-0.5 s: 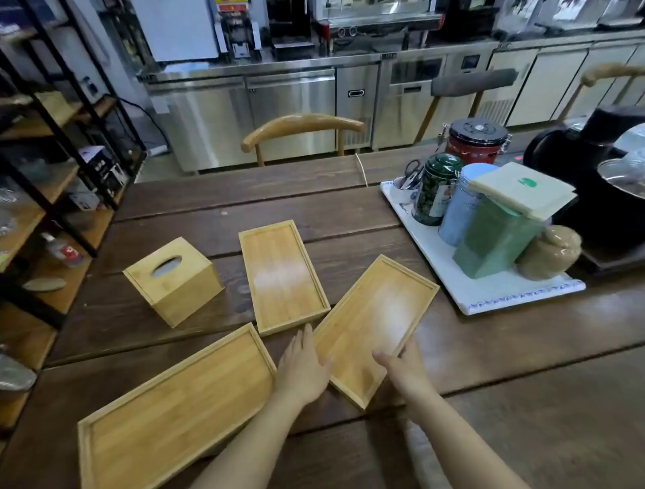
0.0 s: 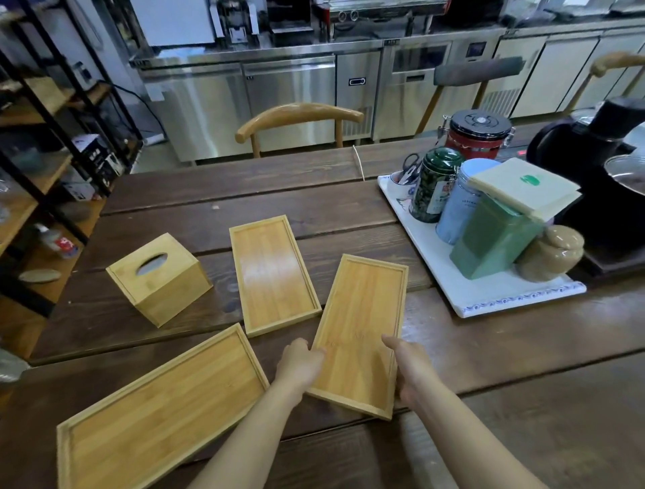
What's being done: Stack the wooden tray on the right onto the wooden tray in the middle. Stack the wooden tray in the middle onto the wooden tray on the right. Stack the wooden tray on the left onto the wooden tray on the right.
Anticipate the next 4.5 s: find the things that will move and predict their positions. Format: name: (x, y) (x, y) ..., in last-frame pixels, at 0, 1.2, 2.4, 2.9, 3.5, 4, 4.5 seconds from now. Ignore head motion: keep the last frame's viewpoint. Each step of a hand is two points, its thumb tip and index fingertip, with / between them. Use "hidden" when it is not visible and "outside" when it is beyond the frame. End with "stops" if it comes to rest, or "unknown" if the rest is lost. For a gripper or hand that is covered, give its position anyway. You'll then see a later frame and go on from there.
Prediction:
bamboo tray: (360, 333) (385, 256) (390, 252) hidden hidden hidden hidden
bamboo tray: (273, 273) (273, 273) (320, 242) (387, 256) stops
bamboo tray: (161, 415) (161, 415) (161, 415) (161, 415) (161, 415) (161, 415) (199, 413)
left hand: (321, 342)/(309, 343) (364, 285)/(354, 276) (295, 261)/(300, 261) (369, 274)/(357, 259) (367, 275)/(344, 258) (163, 339)/(139, 334) (85, 472)/(50, 485)
right hand: (380, 338)/(382, 342) (418, 269)/(420, 269) (359, 253)/(355, 263) (431, 266)/(428, 277) (430, 260)/(429, 263) (270, 307)/(277, 298) (228, 352)/(243, 331)

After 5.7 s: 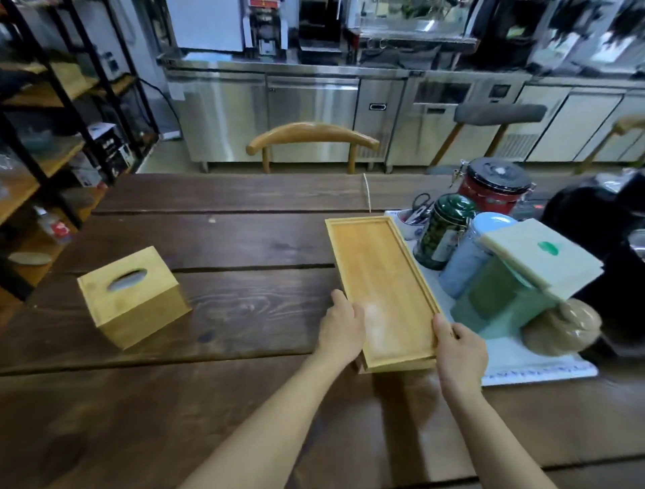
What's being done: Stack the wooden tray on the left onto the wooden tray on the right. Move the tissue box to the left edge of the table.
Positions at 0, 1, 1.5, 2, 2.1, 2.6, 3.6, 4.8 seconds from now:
bamboo tray: (384, 288) (385, 297) (387, 295) (387, 296) (386, 296) (387, 295) (346, 283) hidden
wooden tissue box: (134, 295) (134, 295) (134, 295) (134, 295) (134, 295) (134, 295) (134, 293) outside
left hand: (353, 298)/(350, 304) (356, 300)/(346, 297) (363, 282)/(353, 273) (356, 267)/(346, 258) (355, 269)/(345, 258) (358, 267)/(343, 259) (103, 301)/(62, 304) outside
right hand: (440, 315)/(447, 348) (428, 324)/(430, 344) (408, 290)/(409, 284) (405, 268)/(396, 262) (405, 269)/(396, 262) (403, 270)/(395, 264) (144, 277)/(178, 257) outside/(23, 390)

